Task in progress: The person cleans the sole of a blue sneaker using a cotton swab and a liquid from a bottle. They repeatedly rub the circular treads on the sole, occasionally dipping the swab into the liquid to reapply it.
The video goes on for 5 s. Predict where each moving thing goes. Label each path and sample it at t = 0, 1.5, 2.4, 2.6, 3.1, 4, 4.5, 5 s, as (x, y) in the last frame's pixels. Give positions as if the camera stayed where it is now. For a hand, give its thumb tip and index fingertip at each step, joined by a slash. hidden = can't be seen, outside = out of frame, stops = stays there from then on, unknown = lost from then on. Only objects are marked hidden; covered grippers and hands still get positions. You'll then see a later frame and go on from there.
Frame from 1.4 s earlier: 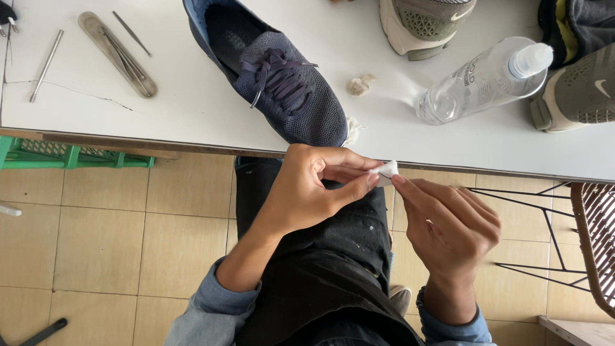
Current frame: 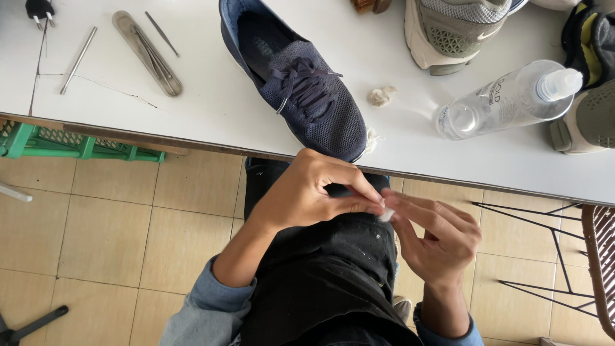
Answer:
blue sneaker with white sole: (296, 82) (318, 243) (324, 269) (325, 273) (327, 274) (327, 274) (319, 273) (321, 276)
white cotton swab: (385, 211) (362, 273) (332, 333) (324, 338) (319, 332) (321, 343) (331, 336) (372, 295)
left hand: (382, 219)/(380, 210) (293, 197)/(322, 179) (301, 243)/(325, 213) (303, 246)/(329, 216) (309, 249)/(334, 212) (307, 258)/(333, 213) (294, 252)/(321, 212) (311, 240)/(329, 227)
right hand: (390, 213)/(389, 211) (357, 282)/(360, 276) (347, 342)/(339, 343) (332, 341)/(327, 339) (339, 342)/(329, 337) outside/(330, 340) outside/(342, 345) (376, 298)/(379, 295)

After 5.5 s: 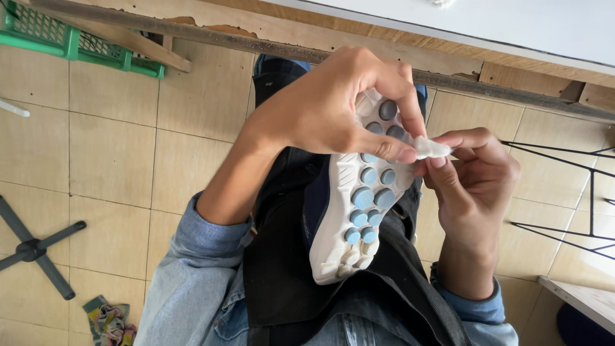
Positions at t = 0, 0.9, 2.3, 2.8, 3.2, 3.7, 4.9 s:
blue sneaker with white sole: (359, 187) (359, 175) (358, 162) (365, 139) (375, 126) (369, 144) (370, 157)
white cotton swab: (431, 149) (429, 132) (418, 107) (430, 109) (430, 184) (371, 216) (374, 219)
left hand: (423, 166)/(423, 149) (428, 153)/(432, 132) (424, 126)/(418, 117) (428, 99)/(428, 85) (385, 65)/(416, 39) (369, 84)/(390, 64) (370, 93)/(389, 80)
right hand: (432, 157)/(434, 151) (420, 151)/(435, 145) (395, 141)/(430, 120) (458, 112)/(447, 115) (460, 171)/(468, 168) (382, 215)/(374, 214) (383, 220)/(376, 218)

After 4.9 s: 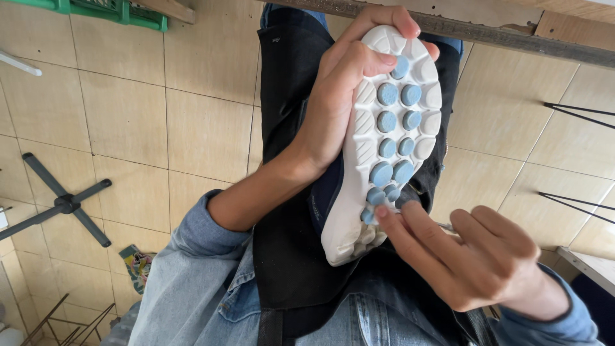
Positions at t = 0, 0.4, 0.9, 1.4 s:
blue sneaker with white sole: (381, 146) (374, 140) (368, 142) (370, 147)
white cotton swab: (382, 213) (382, 207) (391, 202) (384, 191)
left hand: (387, 62)/(413, 43) (378, 57)/(402, 36) (363, 60)/(382, 36) (363, 62)/(381, 39)
right hand: (393, 215)/(385, 212) (399, 209)/(386, 208) (423, 206)/(400, 209) (430, 196)/(394, 198)

